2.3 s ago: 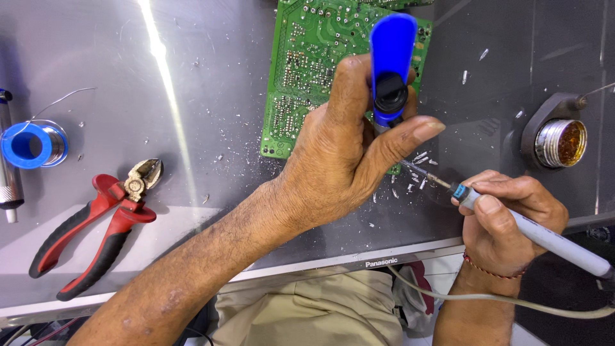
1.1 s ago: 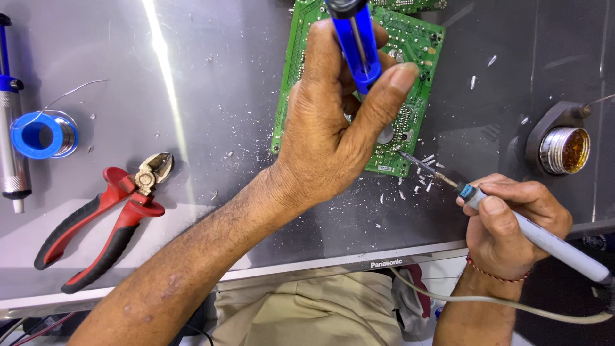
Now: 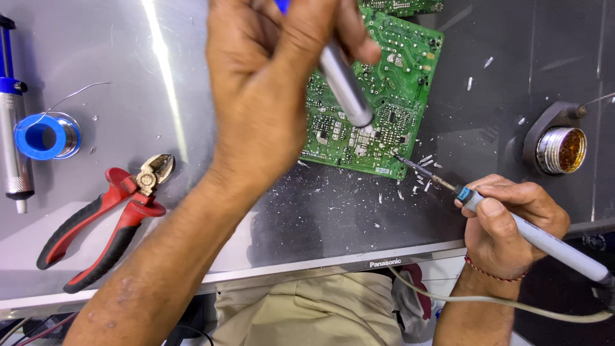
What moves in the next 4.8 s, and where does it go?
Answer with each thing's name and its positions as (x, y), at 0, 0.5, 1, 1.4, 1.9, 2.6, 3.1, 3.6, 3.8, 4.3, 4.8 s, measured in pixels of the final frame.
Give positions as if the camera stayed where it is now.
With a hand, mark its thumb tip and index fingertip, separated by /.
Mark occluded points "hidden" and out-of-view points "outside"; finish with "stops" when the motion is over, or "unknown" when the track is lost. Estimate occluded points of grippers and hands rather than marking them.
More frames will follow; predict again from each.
blue and silver desoldering pump: (309, 31) (276, 64) (353, 59) (371, 97) (382, 107) (322, 71) (344, 80) (359, 92) stops
left hand: outside outside/(305, 31) (386, 43)/(375, 14) (409, 105)/(382, 64) (419, 119)/(397, 76) (341, 54)/(327, 35) (371, 72)/(351, 44) (388, 92)/(362, 56) (391, 93)/(365, 59) stops
right hand: (485, 202)/(488, 194) (484, 201)/(487, 191) (488, 202)/(490, 192) (487, 202)/(489, 193) (487, 202)/(487, 192) (502, 207)/(498, 195) (498, 202)/(496, 194) stops

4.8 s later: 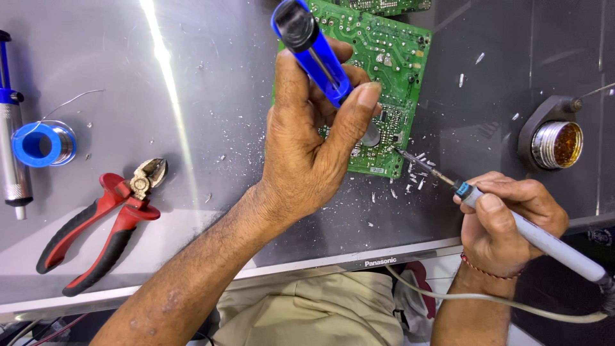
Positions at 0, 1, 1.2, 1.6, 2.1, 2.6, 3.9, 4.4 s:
blue and silver desoldering pump: (339, 93) (332, 88) (326, 83) (311, 77) (303, 68) (305, 68) (313, 56) (332, 67)
grey soldering iron: (505, 215) (495, 213) (495, 213) (493, 206) (469, 212) (469, 207) (494, 211) (488, 221)
green circuit board: (345, 88) (345, 88) (345, 88) (345, 88) (345, 88) (345, 88) (332, 122) (327, 129)
left hand: (367, 92)/(344, 57) (363, 89)/(337, 50) (358, 81)/(330, 41) (343, 74)/(314, 35) (335, 64)/(306, 26) (337, 67)/(304, 27) (352, 48)/(326, 14) (365, 64)/(341, 29)
right hand: (485, 197)/(486, 191) (473, 191)/(474, 186) (474, 191)/(475, 185) (469, 185)/(476, 180) (443, 194)/(449, 184) (448, 190)/(451, 181) (478, 189)/(482, 184) (469, 200)/(471, 193)

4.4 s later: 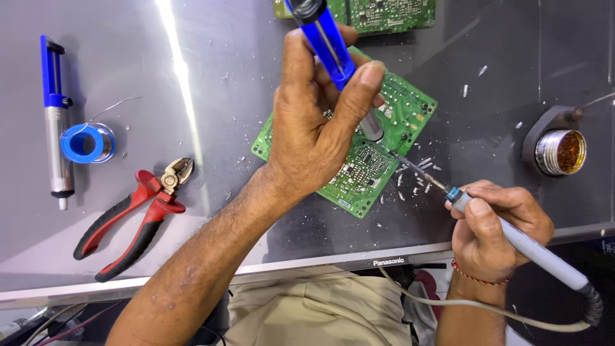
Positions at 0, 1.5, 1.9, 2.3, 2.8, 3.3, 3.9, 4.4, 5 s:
blue and silver desoldering pump: (344, 77) (316, 67) (314, 110) (310, 90) (328, 74) (333, 85) (345, 75) (354, 88) (362, 96)
grey soldering iron: (492, 221) (492, 221) (492, 222) (491, 222) (495, 222) (493, 221) (493, 221) (493, 222) (505, 230)
left hand: (373, 73)/(352, 45) (337, 44)/(329, 26) (308, 46)/(324, 134) (306, 38)/(326, 65) (296, 3)/(344, 94) outside/(356, 35) (385, 68)/(357, 21) (393, 86)/(367, 36) (395, 94)/(374, 53)
right hand: (474, 201)/(476, 195) (475, 203)/(477, 199) (474, 204)/(474, 199) (473, 203)/(474, 197) (477, 204)/(477, 200) (475, 202)/(477, 199) (478, 204)/(479, 199) (476, 206)/(476, 200) (488, 210)/(487, 206)

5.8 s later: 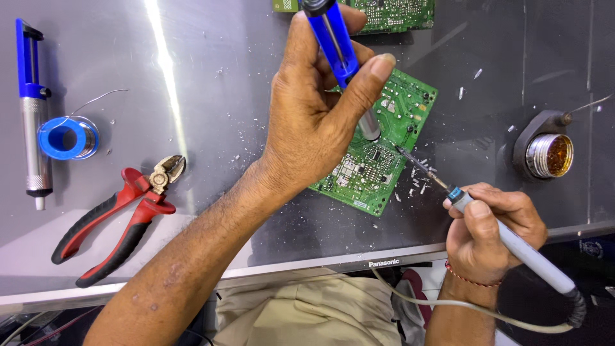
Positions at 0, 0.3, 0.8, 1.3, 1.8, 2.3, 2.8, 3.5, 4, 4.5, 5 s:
blue and silver desoldering pump: (347, 73) (351, 75) (355, 79) (356, 80) (325, 46) (287, 72) (297, 51) (360, 62) (365, 78) (369, 78) (371, 79)
grey soldering iron: (490, 223) (481, 219) (481, 218) stops
left hand: (384, 62)/(360, 27) (388, 66)/(363, 28) (393, 73)/(365, 32) (394, 74)/(368, 30) (339, 22)/(347, 8) outside/(319, 65) outside/(285, 10) (395, 50)/(371, 5) (408, 73)/(384, 28) (413, 75)/(388, 27) (414, 77)/(389, 29)
right hand: (476, 205)/(479, 198) (464, 200)/(468, 193) (461, 200)/(467, 194) (461, 198)/(467, 193) (462, 199)/(467, 192) stops

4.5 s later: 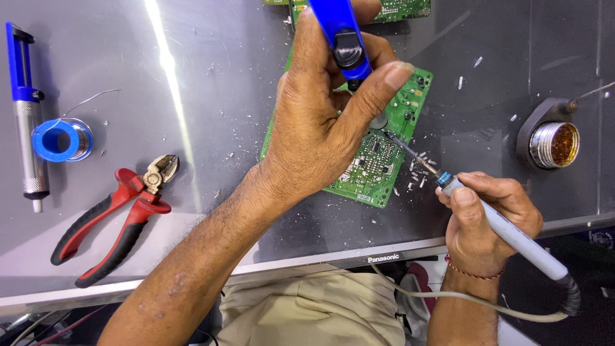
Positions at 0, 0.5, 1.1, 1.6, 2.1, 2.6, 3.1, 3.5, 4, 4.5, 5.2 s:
blue and silver desoldering pump: (356, 71) (358, 72) (364, 80) (316, 37) (344, 62) (353, 67) (355, 69) (356, 68) (355, 69) (342, 58) (294, 28)
left hand: (400, 66)/(373, 17) (401, 69)/(375, 18) (407, 81)/(382, 32) (353, 32)/(321, 5) (385, 60)/(356, 14) (392, 75)/(357, 18) (396, 78)/(362, 25) (394, 78)/(364, 20) (394, 78)/(368, 17) (383, 55)/(349, 8) outside

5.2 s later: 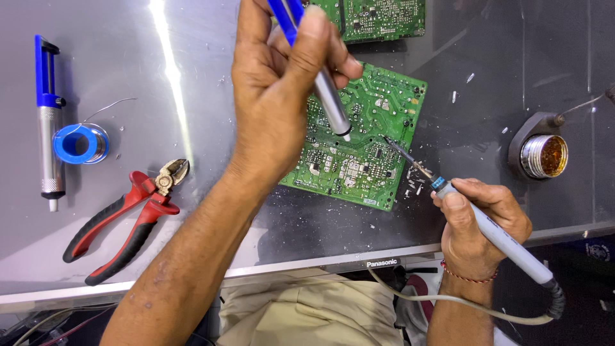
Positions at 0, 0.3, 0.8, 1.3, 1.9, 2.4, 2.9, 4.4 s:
blue and silver desoldering pump: (303, 46) (324, 71) (376, 46) (349, 48) (363, 64) (374, 75) (332, 49) (349, 59)
grey soldering iron: (473, 212) (473, 213) (471, 214) (471, 212) (472, 212) (490, 218) (485, 215) (472, 203)
left hand: (320, 22)/(310, 8) (296, 7)/(356, 57) outside/(398, 29) (382, 39)/(358, 4) (396, 63)/(373, 27) (403, 73)/(384, 48) (361, 28)/(340, 8) (380, 48)/(354, 21)
right hand: (452, 195)/(459, 187) (452, 195)/(459, 186) (450, 195)/(457, 186) (449, 195)/(458, 187) (450, 196)/(457, 188) (477, 201)/(483, 197) (469, 197)/(475, 191) (452, 183)/(457, 176)

